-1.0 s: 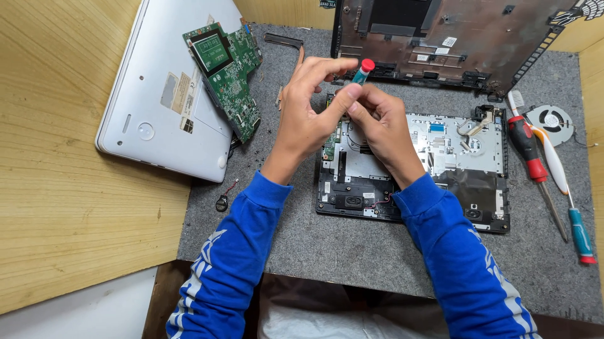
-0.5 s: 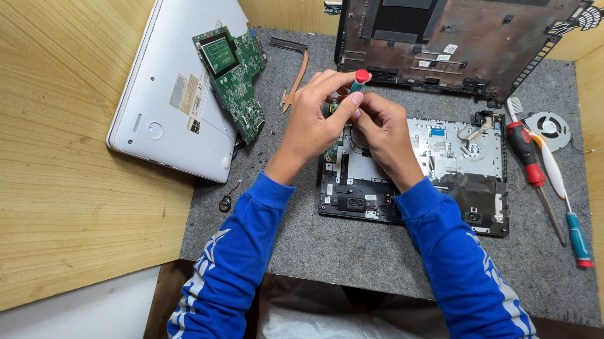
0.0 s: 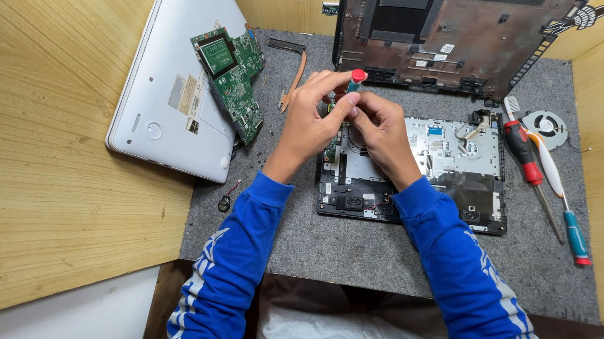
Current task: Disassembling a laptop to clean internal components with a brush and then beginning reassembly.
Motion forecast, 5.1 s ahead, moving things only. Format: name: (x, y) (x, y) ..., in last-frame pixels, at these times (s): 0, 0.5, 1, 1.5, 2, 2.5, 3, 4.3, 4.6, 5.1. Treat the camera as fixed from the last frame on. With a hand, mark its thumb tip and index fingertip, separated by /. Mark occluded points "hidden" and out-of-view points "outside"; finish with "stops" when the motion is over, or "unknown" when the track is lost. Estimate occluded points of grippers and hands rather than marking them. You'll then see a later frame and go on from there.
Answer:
small teal screwdriver with red cap: (352, 89) (354, 87) (366, 86) (380, 82) (372, 83) (373, 83) (369, 85) (353, 87) (354, 86) (343, 88)
left hand: (355, 93)/(361, 76) (356, 97)/(353, 72) (337, 82)/(342, 86) (336, 113)/(336, 118) (304, 122)/(289, 136) (303, 125)/(292, 133) (312, 107)/(305, 115) (343, 117)/(342, 115) (355, 103)/(365, 94) (349, 102)/(337, 105)
right hand: (348, 105)/(340, 106) (352, 103)/(350, 107) (350, 100)/(349, 89) (362, 91)/(362, 81) (355, 96)/(354, 87) (355, 96)/(355, 87) (353, 99)/(352, 92) (340, 90)/(336, 75) (352, 92)/(340, 68) (340, 90)/(344, 81)

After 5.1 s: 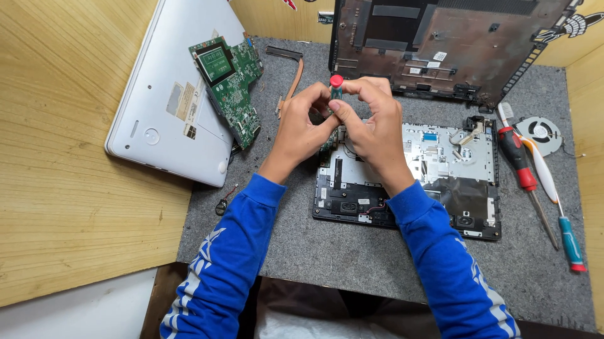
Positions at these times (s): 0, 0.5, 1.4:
left hand: (342, 109)/(330, 112) (343, 106)/(347, 108) (344, 103)/(347, 100)
right hand: (333, 99)/(336, 90) (347, 94)/(341, 77) (337, 89)/(329, 69)

